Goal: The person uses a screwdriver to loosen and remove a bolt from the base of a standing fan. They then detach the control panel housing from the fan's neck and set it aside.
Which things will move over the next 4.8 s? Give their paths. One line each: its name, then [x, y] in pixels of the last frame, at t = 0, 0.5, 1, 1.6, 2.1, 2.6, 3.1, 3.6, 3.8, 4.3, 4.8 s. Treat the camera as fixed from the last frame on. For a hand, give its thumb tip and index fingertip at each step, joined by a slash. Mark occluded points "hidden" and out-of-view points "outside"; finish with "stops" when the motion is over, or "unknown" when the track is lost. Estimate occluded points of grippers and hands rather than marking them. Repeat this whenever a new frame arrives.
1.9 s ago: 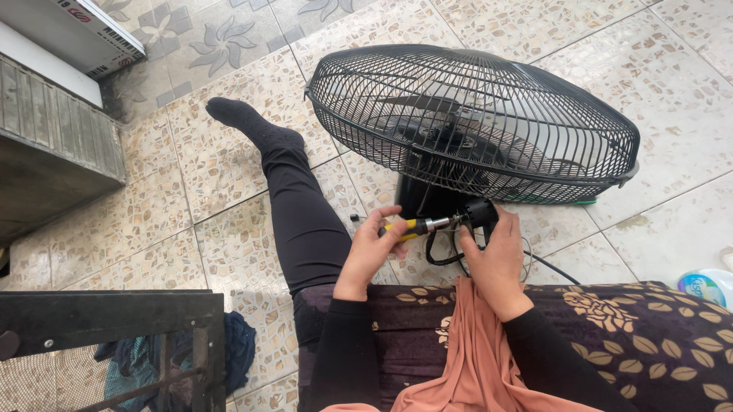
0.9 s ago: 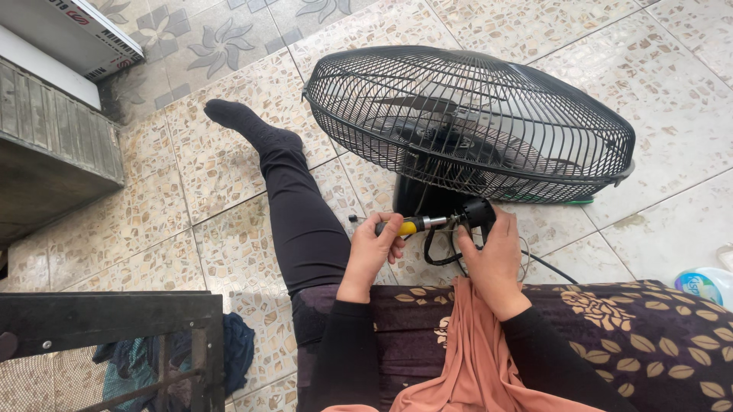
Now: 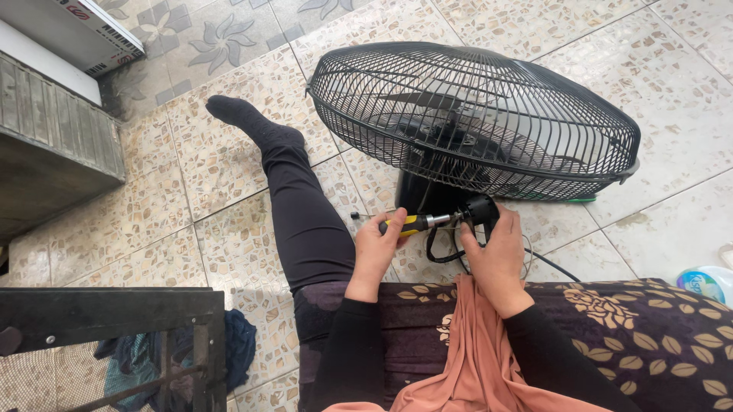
yellow and black screwdriver: [416, 223] [414, 220] [414, 219] [395, 225] hidden hidden hidden hidden hidden hidden hidden
left hand: [405, 214]/[402, 219] [405, 219]/[399, 219] [406, 219]/[401, 211] [380, 209]/[382, 220] [447, 220]/[444, 205] [457, 217]/[451, 213] [457, 218]/[451, 209] [452, 207]/[452, 223] [445, 219]/[441, 220] [453, 208]/[452, 215] [456, 221]/[450, 214]

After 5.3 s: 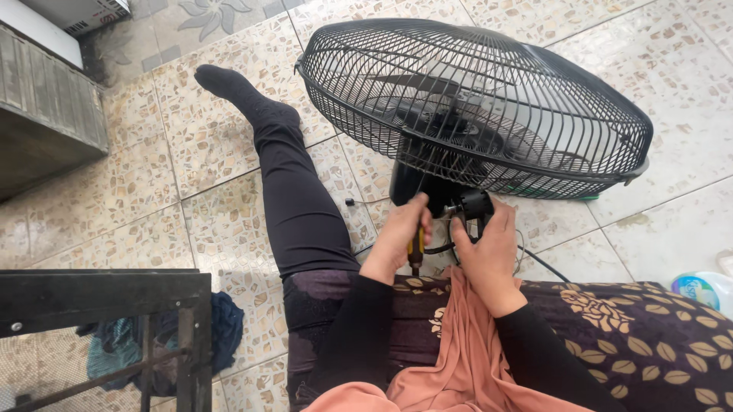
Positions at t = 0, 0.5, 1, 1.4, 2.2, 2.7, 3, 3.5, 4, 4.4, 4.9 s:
left hand: [422, 195]/[425, 221] [450, 214]/[445, 206] [444, 203]/[441, 227] [448, 213]/[444, 211] [446, 208]/[445, 210] [448, 218]/[439, 202] [445, 211]/[443, 208] [441, 209]/[436, 224] [452, 215]/[446, 202] stops

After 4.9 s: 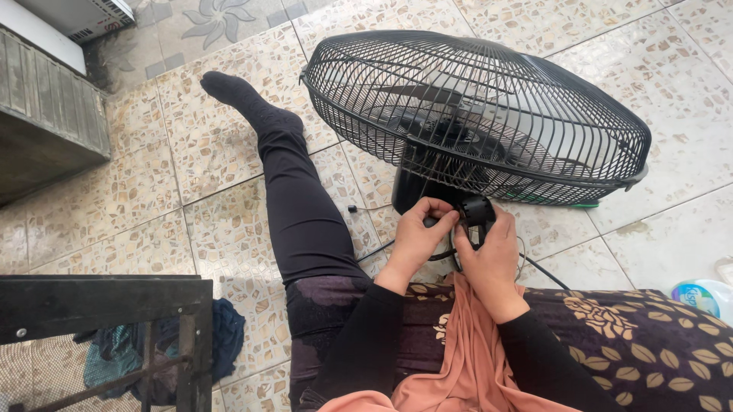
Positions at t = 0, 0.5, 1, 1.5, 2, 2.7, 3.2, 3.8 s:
yellow and black screwdriver: hidden hidden [416, 261] hidden hidden hidden [392, 265] [394, 253]
black caged electric fan: [466, 129] [466, 130] [467, 133] [465, 137] [462, 137] [472, 147] [484, 133] [484, 133]
long silver bolt: [457, 214] [455, 216] [449, 217] [457, 218] [441, 214] [427, 219] [414, 214] [420, 210]
black control panel housing: [478, 224] [478, 225] [475, 228] [478, 231] [478, 231] [488, 259] [488, 251] [488, 251]
left hand: [455, 215]/[450, 210] [451, 218]/[445, 211] [441, 206]/[441, 230] [448, 219]/[442, 217] [425, 213]/[429, 229] [409, 228]/[418, 233] [399, 222]/[408, 230] [409, 216]/[414, 224]
right hand: [458, 228]/[488, 206] [458, 228]/[488, 205] [454, 231]/[486, 208] [459, 232]/[490, 207] [460, 231]/[491, 206] [509, 216]/[489, 210] [488, 201]/[485, 198] [461, 200]/[465, 194]

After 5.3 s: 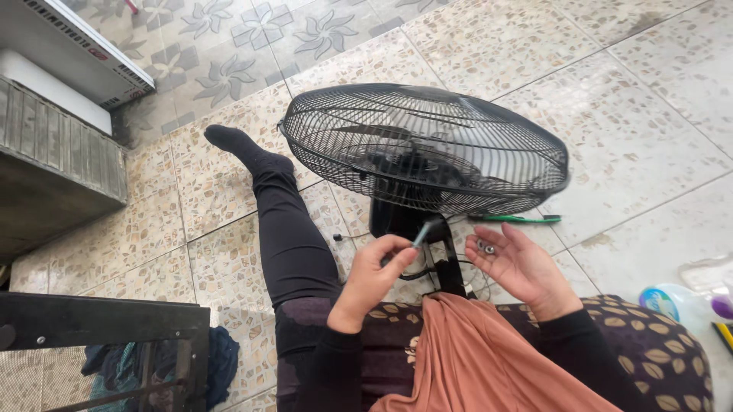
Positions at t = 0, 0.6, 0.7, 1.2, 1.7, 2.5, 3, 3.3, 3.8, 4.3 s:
yellow and black screwdriver: hidden hidden [492, 271] [479, 266] [471, 265] [462, 267] [460, 267] [459, 266] [470, 270] [385, 266]
long silver bolt: [421, 235] [569, 252] [581, 236] [582, 219] [588, 224] stops
small silver nut and washer: [486, 247] [530, 243] [554, 228] [576, 223] [594, 220] [593, 228] [593, 229] [590, 231] [593, 227] [596, 220]
left hand: [413, 253]/[413, 251] [537, 267]/[513, 243] [530, 262]/[508, 240] [507, 256]/[492, 234] [502, 254]/[495, 239] [492, 255]/[492, 245] [492, 254]/[492, 245] [490, 255]/[491, 245] [500, 258]/[501, 247] [379, 219]/[378, 218]
right hand: [505, 223]/[478, 232] [553, 233]/[539, 225] [563, 223]/[557, 212] [580, 230]/[576, 222] [597, 228]/[592, 212] [609, 238]/[604, 228] [602, 242]/[596, 223] [596, 244]/[584, 227] [582, 242]/[585, 234] [493, 246]/[497, 237]

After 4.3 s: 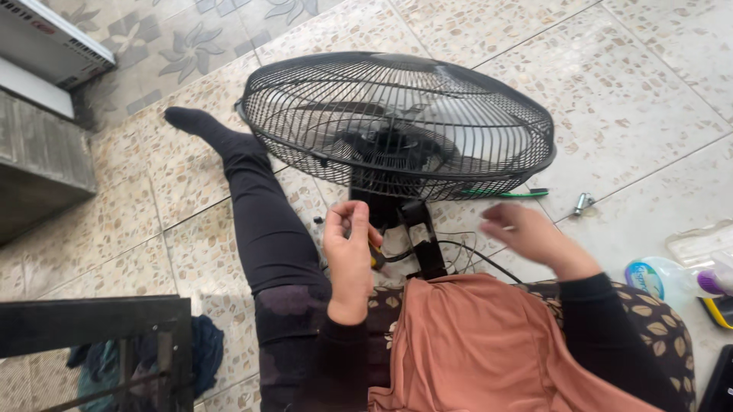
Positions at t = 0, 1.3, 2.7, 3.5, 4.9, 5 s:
yellow and black screwdriver: [373, 256] hidden [368, 273] hidden hidden hidden
black caged electric fan: [395, 137] [389, 136] [373, 116] [377, 125] [395, 136] [399, 137]
black control panel housing: [425, 243] [414, 243] [393, 233] [401, 235] [418, 244] [420, 244]
left hand: [365, 208]/[364, 206] [417, 250]/[398, 218] [384, 239]/[383, 228] [396, 236]/[380, 197] [424, 243]/[405, 223] [424, 242]/[406, 224]
right hand: [485, 228]/[489, 217] [417, 227]/[418, 211] [400, 184]/[391, 177] [409, 237]/[408, 214] [427, 196]/[424, 196] [432, 195]/[429, 196]

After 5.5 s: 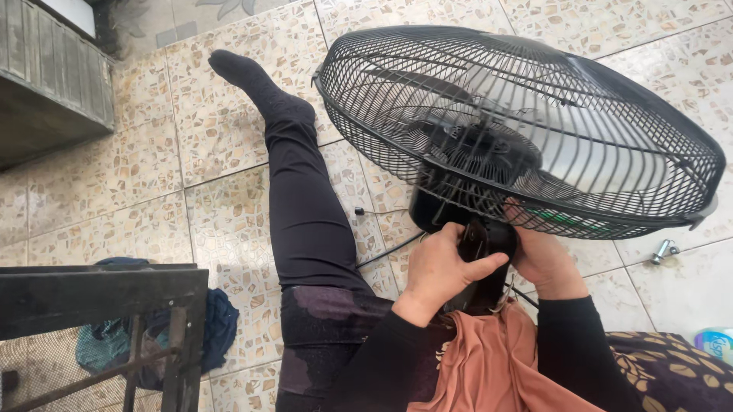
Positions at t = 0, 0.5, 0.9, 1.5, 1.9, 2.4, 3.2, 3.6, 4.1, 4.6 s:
yellow and black screwdriver: hidden hidden [424, 258] hidden hidden hidden [394, 271] [399, 275] [397, 277] [403, 279]
black caged electric fan: [500, 143] [507, 131] [451, 99] [441, 113] [444, 110] [454, 102] [452, 100] [446, 107] [447, 105] [453, 107]
black control panel housing: [486, 262] [490, 249] [464, 235] [455, 238] [450, 250] [446, 266] [489, 273] [507, 296] stops
left hand: [503, 259]/[464, 238] [506, 234]/[466, 219] [432, 192]/[438, 207] [434, 217]/[408, 197] [429, 213]/[410, 188] [405, 198]/[410, 190] [413, 213]/[414, 209] [432, 227]/[420, 204] [434, 231]/[421, 215] [432, 232]/[425, 224]
right hand: [513, 209]/[505, 203] [491, 286]/[482, 265] [459, 242]/[476, 210] [451, 254]/[473, 219] [445, 271]/[468, 241] [450, 302]/[463, 254] [494, 277]/[483, 248] [537, 264]/[495, 239] [530, 221]/[513, 219] [505, 227]/[489, 228]

